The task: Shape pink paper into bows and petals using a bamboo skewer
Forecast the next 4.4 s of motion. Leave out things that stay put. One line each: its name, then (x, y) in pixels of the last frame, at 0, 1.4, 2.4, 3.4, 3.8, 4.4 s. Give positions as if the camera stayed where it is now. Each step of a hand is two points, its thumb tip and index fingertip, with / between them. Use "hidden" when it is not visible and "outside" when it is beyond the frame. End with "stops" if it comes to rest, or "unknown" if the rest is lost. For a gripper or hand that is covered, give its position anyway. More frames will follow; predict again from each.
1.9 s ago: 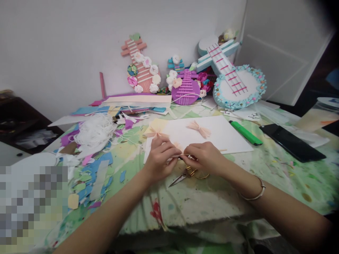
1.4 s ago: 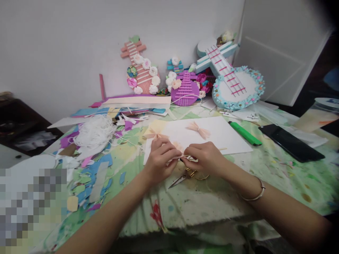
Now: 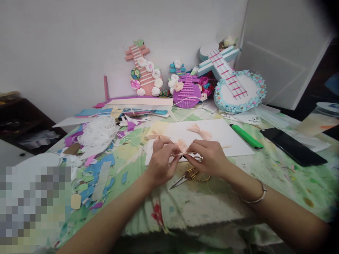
pink paper flower: (181, 147) (181, 143) (182, 146) (174, 156) (177, 151) (164, 143)
left hand: (178, 155)/(180, 153) (177, 155)/(181, 157) (178, 163)/(183, 152) (159, 145)/(179, 143) (171, 153)/(177, 140) (156, 139)/(161, 134)

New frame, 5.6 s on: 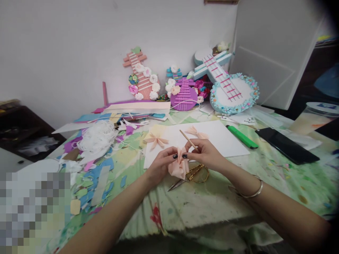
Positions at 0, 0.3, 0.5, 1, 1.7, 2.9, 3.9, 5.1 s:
left hand: (180, 158)/(182, 155) (180, 157)/(179, 152) (177, 159)/(177, 150) (176, 159)/(176, 149) (172, 159)/(173, 149) (179, 156)/(181, 153) (180, 156)/(183, 156) (175, 154)/(180, 154)
right hand: (183, 156)/(187, 155) (184, 157)/(186, 157) (185, 155)/(188, 155) (185, 157)/(187, 155) (189, 154)/(189, 149) (184, 152)/(185, 149) (186, 151)/(187, 153) (186, 148)/(188, 155)

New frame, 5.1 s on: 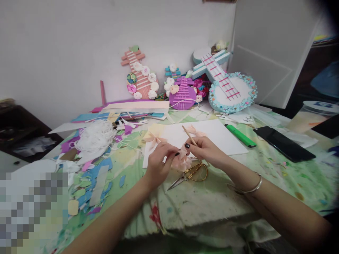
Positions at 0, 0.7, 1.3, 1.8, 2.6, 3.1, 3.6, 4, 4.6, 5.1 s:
pink paper flower: (181, 160) (185, 157) (180, 157) (180, 158) (182, 161) (181, 161) (179, 168) stops
left hand: (174, 153)/(179, 153) (175, 154)/(179, 156) (172, 151)/(175, 152) (173, 152)/(175, 153) (175, 153)/(175, 152) (180, 154)/(176, 150) (180, 157)/(181, 155) (181, 157)/(183, 153) (179, 150)/(182, 152) (179, 152)/(179, 153)
right hand: (185, 147)/(187, 153) (185, 147)/(188, 150) (183, 152)/(184, 153) (184, 159)/(185, 158) (185, 158)/(186, 156) (182, 154)/(185, 155) (188, 150)/(183, 151) (189, 153)/(176, 150) (186, 151)/(178, 148) (187, 151)/(184, 151)

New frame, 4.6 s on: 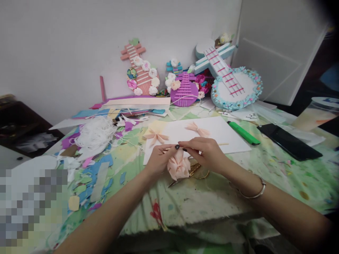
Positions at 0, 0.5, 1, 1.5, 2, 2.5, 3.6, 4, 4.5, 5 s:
pink paper flower: (179, 164) (179, 165) (180, 165) (182, 165) (182, 159) (182, 158) (181, 153) stops
left hand: (180, 147)/(183, 149) (180, 150)/(181, 150) (180, 151)/(182, 154) (182, 154)/(183, 153) (181, 155)/(184, 149) (182, 155)/(185, 151) (178, 153)/(183, 150) (174, 155)/(185, 150) (181, 153)/(185, 151) (179, 152)/(183, 151)
right hand: (188, 148)/(180, 145) (189, 148)/(186, 148) (188, 149)/(186, 150) (186, 150)/(189, 152) (186, 149)/(190, 150) stops

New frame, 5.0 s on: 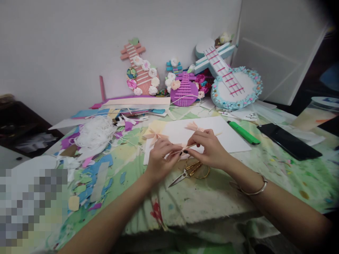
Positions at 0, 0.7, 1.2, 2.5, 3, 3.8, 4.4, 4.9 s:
pink paper flower: (181, 150) (179, 153) (179, 151) (177, 149) (177, 146) (177, 147) (181, 160) (182, 162)
left hand: (180, 152)/(183, 151) (177, 149)/(180, 147) (176, 147)/(177, 141) (178, 152)/(181, 154) (180, 152)/(179, 152) (179, 150)/(181, 151) (181, 151)/(179, 154) (180, 151)/(181, 155)
right hand: (187, 150)/(191, 148) (186, 151)/(191, 149) (186, 152)/(190, 151) (186, 151)/(192, 149) (186, 149)/(191, 148) (188, 149)/(180, 148) (190, 150)/(184, 150) (190, 151)/(186, 153)

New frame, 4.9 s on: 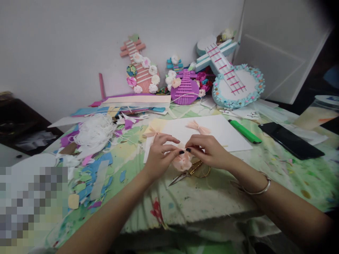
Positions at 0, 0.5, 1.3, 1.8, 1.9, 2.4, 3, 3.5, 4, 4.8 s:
pink paper flower: (182, 161) (183, 156) (183, 152) (182, 150) (182, 150) (181, 147) (181, 147) (179, 146) stops
right hand: (191, 149)/(187, 152) (191, 148)/(189, 150) (192, 148)/(185, 150) (192, 148)/(186, 148) (192, 148)/(185, 147) (193, 147)/(186, 148) (192, 147)/(186, 148) (191, 148)/(184, 149) (190, 147)/(184, 146) (188, 146)/(192, 146)

